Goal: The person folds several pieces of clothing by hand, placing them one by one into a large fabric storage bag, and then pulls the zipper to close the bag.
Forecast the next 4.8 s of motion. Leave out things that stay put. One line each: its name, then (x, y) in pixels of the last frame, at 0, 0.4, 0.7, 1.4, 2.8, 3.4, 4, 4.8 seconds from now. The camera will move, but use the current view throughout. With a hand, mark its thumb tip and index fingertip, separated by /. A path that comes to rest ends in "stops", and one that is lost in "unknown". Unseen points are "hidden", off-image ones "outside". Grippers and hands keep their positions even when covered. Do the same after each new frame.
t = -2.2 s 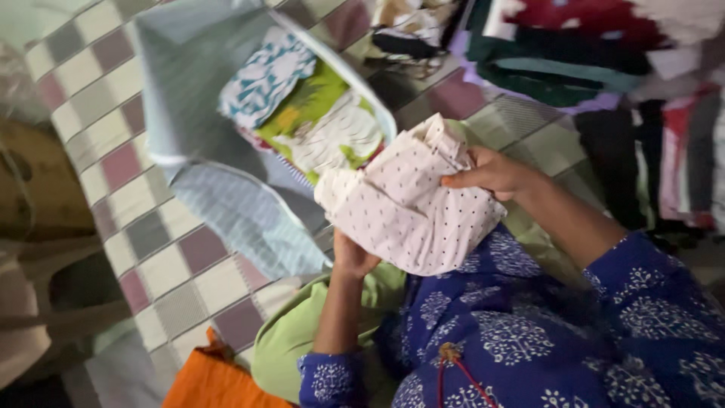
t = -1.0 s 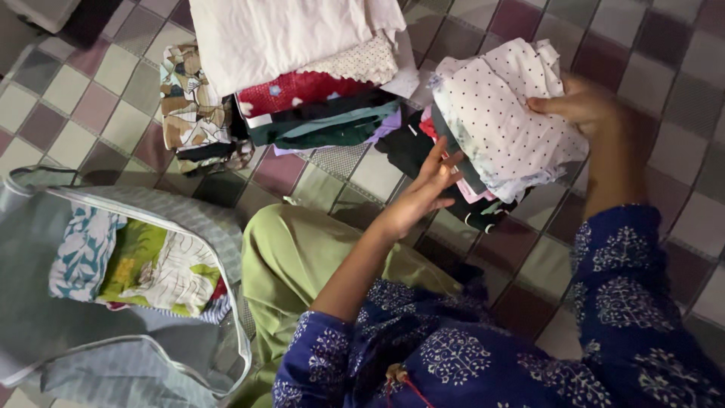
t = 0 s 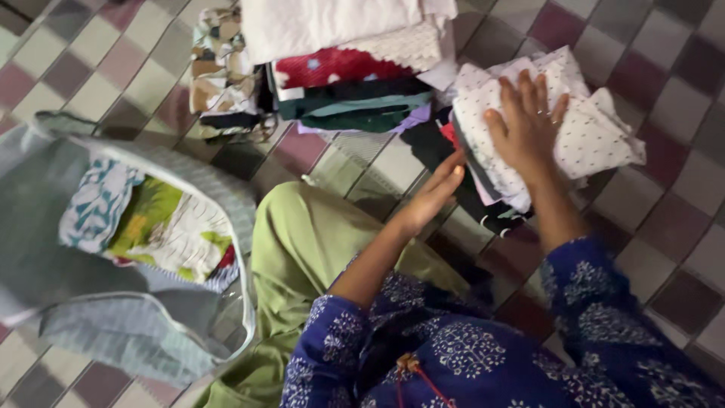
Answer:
white polka-dot garment: (544, 119) (526, 116) hidden hidden hidden hidden hidden hidden
teal and white leaf-print garment: (99, 204) (99, 204) (99, 204) (99, 204) (182, 290) (214, 287) (206, 312) (183, 303)
left hand: (455, 173)/(458, 155) (338, 225)/(340, 208) (229, 286)/(229, 273) (220, 283)/(227, 268) (208, 303)/(194, 287) (190, 325)/(198, 292) (195, 317)/(205, 285) (183, 329)/(192, 302)
right hand: (488, 116)/(504, 83) (441, 130)/(436, 102) (326, 202)/(299, 198) (231, 280)/(202, 276) (73, 249)/(69, 247) (195, 225)/(200, 226) (221, 300)/(193, 283) (258, 334)/(204, 332)

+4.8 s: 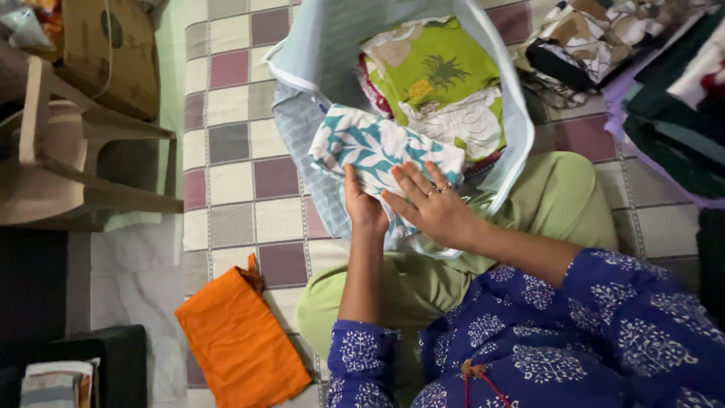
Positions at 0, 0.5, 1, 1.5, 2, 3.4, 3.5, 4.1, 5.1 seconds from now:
teal and white leaf-print garment: (385, 153) (422, 78) (580, 11) (592, 11) (589, 33) stops
lime green garment with large white flower: (436, 85) (436, 85) (436, 85) (436, 85) (436, 85) (436, 85) (380, 90) (380, 94) (373, 145)
left hand: (347, 168)/(368, 154) (373, 164)/(393, 136) (379, 155)/(412, 136) (367, 154)/(396, 138) (378, 165)/(395, 153) (381, 165)/(396, 157) (383, 165)/(397, 157) (395, 167)/(399, 158) (362, 188)/(350, 156)
right hand: (409, 230)/(384, 190) (465, 122)/(465, 85) (570, 41)/(593, 28) (563, 45)/(606, 31) (415, 148)/(416, 115) (447, 162)/(428, 138) (452, 148)/(436, 135) (437, 167)/(417, 154) (462, 185)/(450, 176)

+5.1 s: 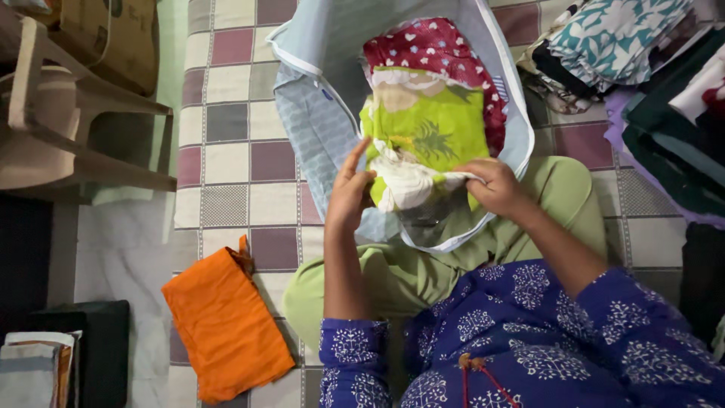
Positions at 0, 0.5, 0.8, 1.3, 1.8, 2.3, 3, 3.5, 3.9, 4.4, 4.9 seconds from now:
lime green garment with large white flower: (425, 138) (418, 151) (421, 151) (401, 141) (336, 171) (356, 171) (435, 141) (365, 166) (360, 174) (384, 158) (483, 141)
left hand: (369, 175)/(359, 141) (366, 179)/(349, 157) (393, 177)/(376, 151) (377, 148)/(369, 134) (339, 170)/(345, 159) (349, 183)/(361, 167) (345, 198)/(359, 162) (328, 246)/(312, 202) (355, 187)/(364, 158) (368, 163)/(366, 137) (433, 186)/(427, 144)
right hand: (469, 180)/(458, 170) (429, 215)/(426, 201) (463, 155)/(484, 131) (396, 189)/(398, 158) (383, 210)/(375, 186) (416, 184)/(413, 170) (385, 159)/(369, 125) (329, 255)/(308, 209) (373, 229)/(338, 182) (382, 207)/(386, 168) (504, 155)/(498, 137)

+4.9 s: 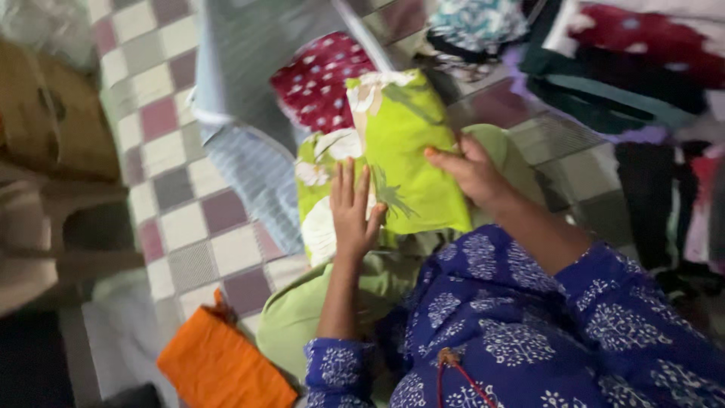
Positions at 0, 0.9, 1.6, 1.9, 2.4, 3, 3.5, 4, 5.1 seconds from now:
lime green garment with large white flower: (408, 150) outside outside outside hidden hidden hidden hidden hidden
lime green and white floral garment: (323, 193) (323, 193) (323, 193) (323, 193) (323, 193) (349, 190) (333, 185) (331, 200) (314, 191)
left hand: (384, 203)/(365, 168) (626, 232)/(664, 182) (553, 208)/(576, 160) (413, 180)/(413, 146) (300, 181)/(290, 172) (336, 186)/(326, 192) (334, 190)/(322, 166) (342, 199)/(336, 170) (327, 217)/(289, 174)
right hand: (432, 155)/(423, 139) outside (662, 177)/(693, 156) (548, 157)/(557, 137) (409, 170)/(401, 160) (401, 180)/(410, 153) (386, 184)/(381, 173) (382, 188)/(371, 186) (397, 174)/(374, 127)

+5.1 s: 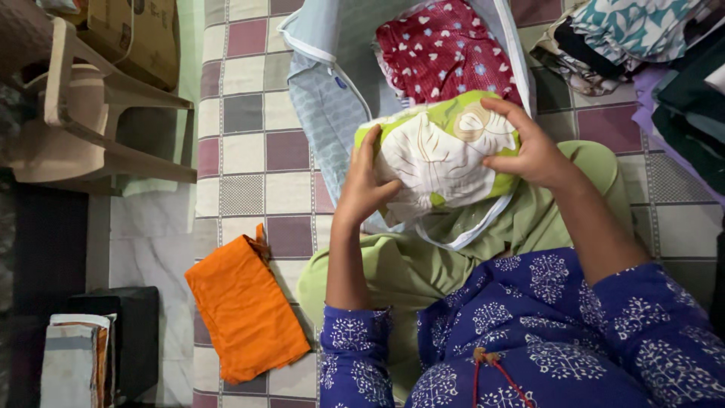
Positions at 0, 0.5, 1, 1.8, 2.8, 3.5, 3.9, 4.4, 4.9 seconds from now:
lime green and white floral garment: (437, 153) (441, 165) (449, 158) (422, 175) hidden outside (618, 10) stops
left hand: (397, 182)/(377, 126) (392, 168)/(378, 148) (393, 150)/(374, 121) (369, 154)/(350, 113) (411, 134)/(410, 107) (421, 140)/(424, 125) (397, 142)/(398, 120) (383, 136)/(383, 119) (377, 134)/(378, 118)
right hand: (486, 163)/(484, 106) (504, 148)/(501, 126) (499, 119)/(491, 104) (470, 184)/(451, 171) unknown

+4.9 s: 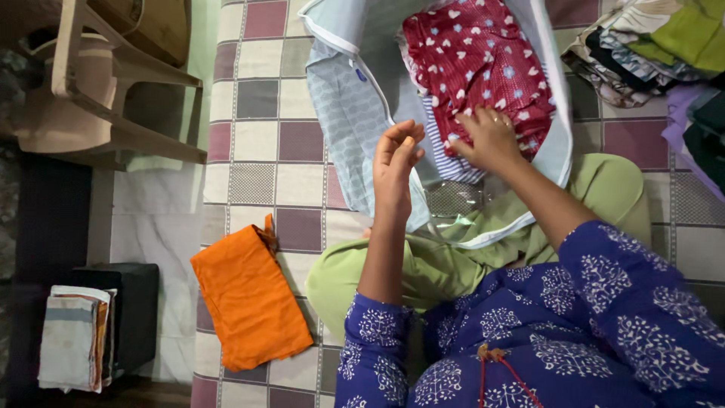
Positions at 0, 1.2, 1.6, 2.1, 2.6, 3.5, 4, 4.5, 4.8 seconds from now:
red heart-print garment: (478, 77) (475, 79) (478, 80) (477, 94) (477, 94) (470, 94) (474, 98) (488, 91) (474, 87)
left hand: (408, 142)/(409, 125) (397, 140)/(404, 128) (393, 141)/(404, 130) (396, 143)/(406, 133) (389, 149)/(390, 137) (396, 146)/(394, 131) (404, 148)/(410, 136) stops
right hand: (453, 142)/(461, 115) (449, 123)/(450, 123) (453, 119)/(453, 118) (445, 131)/(449, 128) (497, 0)/(489, 2) (486, 132)/(477, 120) (492, 175)/(474, 143) (541, 89)/(539, 73) (533, 103)/(524, 82)

